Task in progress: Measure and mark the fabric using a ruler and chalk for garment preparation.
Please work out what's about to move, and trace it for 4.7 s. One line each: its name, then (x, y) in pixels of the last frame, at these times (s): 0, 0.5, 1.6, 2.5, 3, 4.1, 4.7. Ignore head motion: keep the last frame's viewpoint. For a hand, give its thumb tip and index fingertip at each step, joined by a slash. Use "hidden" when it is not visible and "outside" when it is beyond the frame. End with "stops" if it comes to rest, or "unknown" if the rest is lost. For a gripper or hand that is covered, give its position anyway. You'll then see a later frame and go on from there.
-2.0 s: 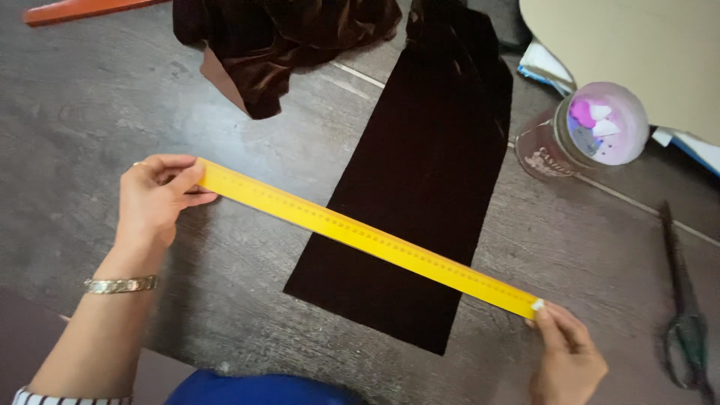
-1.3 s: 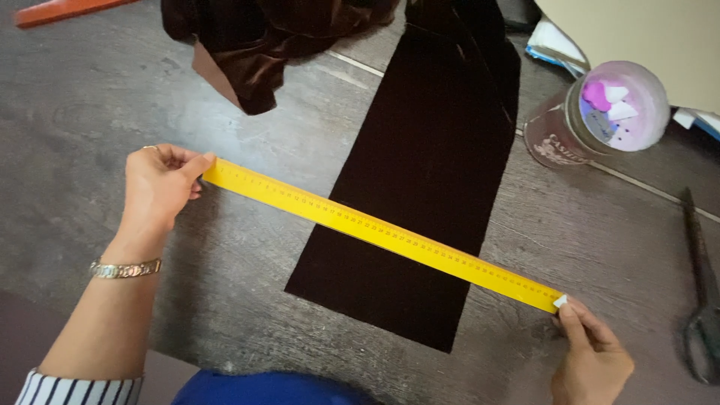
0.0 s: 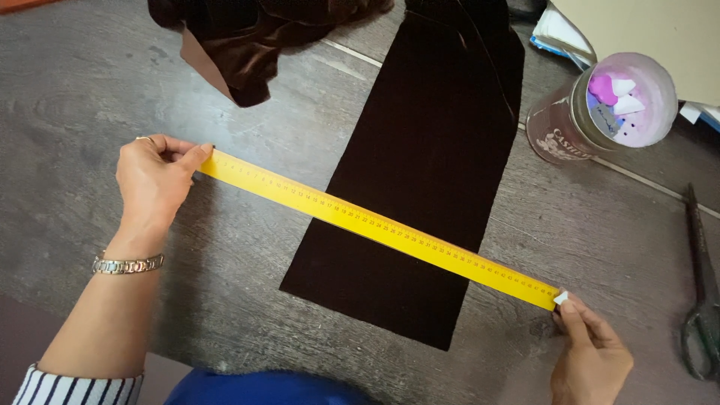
small white tailor's chalk: (560, 297) (561, 296) (560, 296) (562, 297) (562, 297) (368, 203) (333, 192)
left hand: (209, 146)/(200, 158) (209, 145)/(200, 157) (208, 145)/(198, 159) (211, 146)/(200, 159) (208, 149)/(198, 161) (380, 277)/(380, 232) (384, 281)/(390, 241)
right hand: (566, 302)/(570, 297) (566, 301)/(570, 296) (565, 299)/(569, 294) (566, 299)/(569, 296) (565, 301)/(570, 297) (373, 207)/(367, 201) (343, 194)/(336, 192)

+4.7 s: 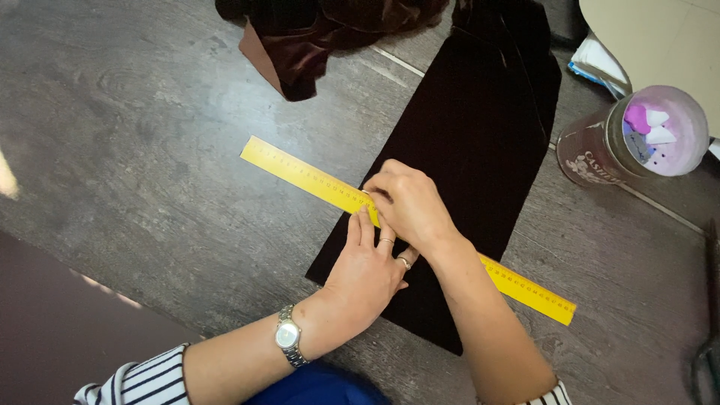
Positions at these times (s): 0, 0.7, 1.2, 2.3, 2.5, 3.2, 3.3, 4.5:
small white tailor's chalk: (366, 192) (506, 245) (541, 256) (584, 319) (584, 320) (585, 321) (578, 305) (503, 261)
left hand: (405, 283)/(414, 246) (407, 280)/(422, 237) (410, 275)/(420, 235) (350, 212)/(354, 205) (349, 205)/(355, 200) (354, 211)/(360, 203) (373, 226)/(380, 213) (440, 299)/(454, 255)
right hand: (375, 195)/(368, 192) (514, 250)/(507, 249) (546, 266)/(552, 253) (590, 326)/(589, 325) (589, 328)/(589, 326) (588, 328)/(589, 326) (580, 313)/(586, 309) (513, 264)/(505, 265)

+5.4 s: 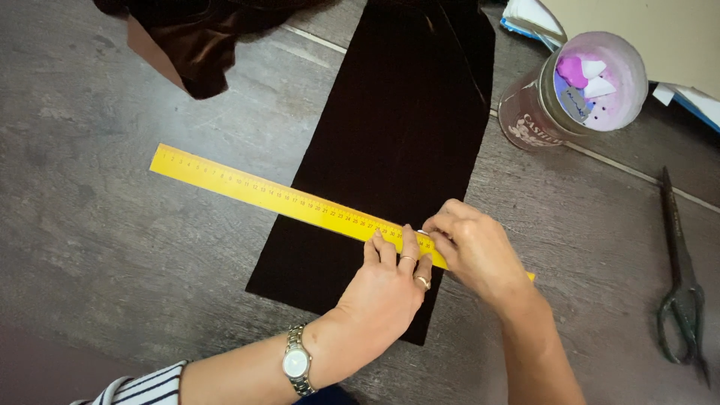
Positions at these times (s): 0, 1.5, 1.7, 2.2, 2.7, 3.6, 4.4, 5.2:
yellow ruler: (341, 220) (307, 213) (255, 219) (418, 268) (455, 268) (464, 275) (460, 268) (459, 266)
small white tailor's chalk: (423, 233) (398, 290) (378, 294) (538, 290) (630, 303) (637, 324) (636, 320) (638, 317)
left hand: (412, 289)/(428, 255) (316, 205)/(273, 146) (175, 174)/(63, 138) (254, 219)/(252, 217) (292, 201)/(280, 212) (283, 199)/(280, 216) stops
right hand: (431, 233)/(427, 233) (404, 298)/(402, 291) (382, 301)/(380, 295) (544, 296)/(542, 290) (638, 309)/(641, 318) (641, 326)/(641, 339) (637, 322)/(640, 332) (640, 320)/(641, 330)

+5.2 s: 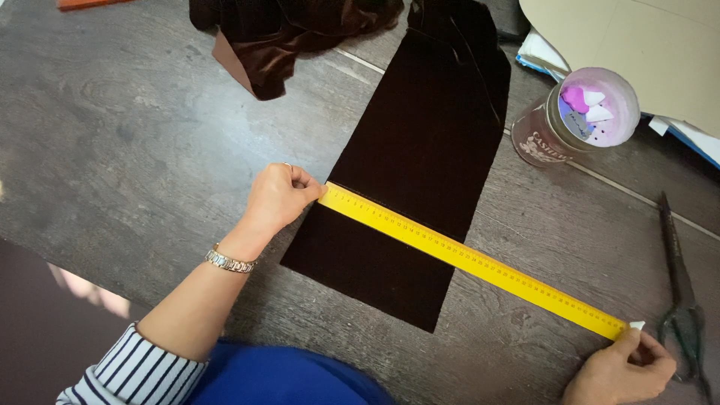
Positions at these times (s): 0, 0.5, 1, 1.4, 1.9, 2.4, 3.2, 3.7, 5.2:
yellow ruler: (469, 260) (468, 259) (466, 260) (467, 262) (465, 260) (463, 259) (409, 243) (296, 107) (265, 168)
small white tailor's chalk: (637, 325) (637, 323) (635, 323) (636, 325) (634, 324) (633, 323) (567, 291) (397, 233) (486, 253)
left hand: (322, 190)/(316, 199) (329, 185)/(311, 197) (332, 188)/(313, 197) (332, 188)/(312, 198) (331, 187)/(312, 197) (328, 184)/(311, 195) (275, 165)/(270, 154) (337, 171)/(337, 155) (258, 164)/(259, 177)
right hand: (638, 328)/(640, 337) (641, 326)/(640, 338) (637, 327)/(638, 336) (640, 327)/(639, 337) (639, 326)/(640, 338) (637, 324)/(639, 337) (565, 298)/(571, 298) (399, 244)/(402, 240) (486, 261)/(488, 256)

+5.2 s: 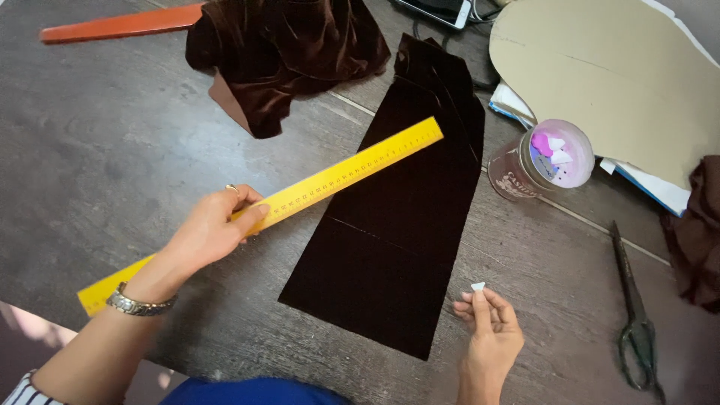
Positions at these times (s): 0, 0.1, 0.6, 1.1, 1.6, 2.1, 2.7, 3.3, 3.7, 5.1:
yellow ruler: (270, 210) (272, 212) (280, 258) (285, 298) (297, 296) (299, 288) (300, 289) (302, 289) (303, 286) (305, 283)
small white tailor's chalk: (478, 287) (476, 284) (474, 235) (461, 154) (431, 140) (428, 141) (427, 140) (427, 143) (428, 146) (431, 148)
left hand: (264, 207)/(263, 219) (264, 211)/(262, 221) (280, 262)/(272, 260) (292, 296)/(281, 290) (302, 295)/(291, 289) (303, 295)/(290, 289) (301, 297)/(287, 291) (308, 299)/(288, 292) (310, 300)/(289, 293) (314, 299)/(290, 294)
right hand: (479, 294)/(479, 289) (477, 291)/(478, 286) (476, 242)/(479, 238) (462, 155)/(466, 147) (431, 139)/(435, 135) (429, 142)/(433, 138) (428, 142)/(430, 138) (429, 144)/(432, 143) stops

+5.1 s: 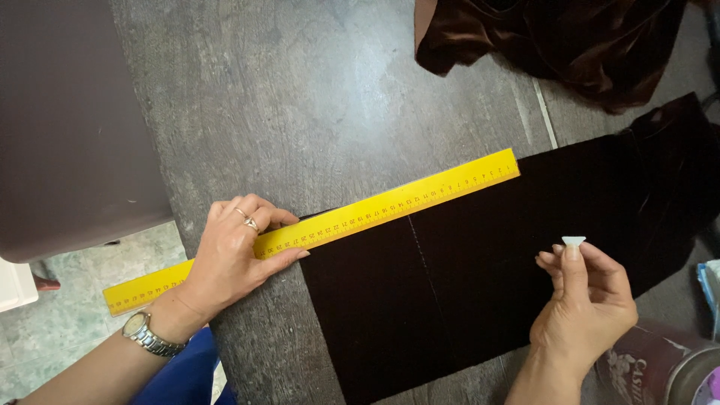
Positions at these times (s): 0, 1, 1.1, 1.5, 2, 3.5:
yellow ruler: (315, 231) (316, 229) (315, 230) (334, 222) (343, 216) (290, 234)
small white tailor's chalk: (574, 241) (576, 238) (580, 233) (540, 172) (520, 168) (597, 340)
left hand: (306, 252)/(293, 226) (306, 251)/(297, 217) (323, 231)/(317, 206) (493, 183)/(483, 188) (497, 181)/(487, 187) (255, 253)/(250, 248)
right hand: (572, 241)/(577, 243) (574, 239)/(580, 242) (579, 233)/(588, 236) (547, 178)/(549, 168) (529, 175)/(524, 167) (605, 351)/(612, 339)

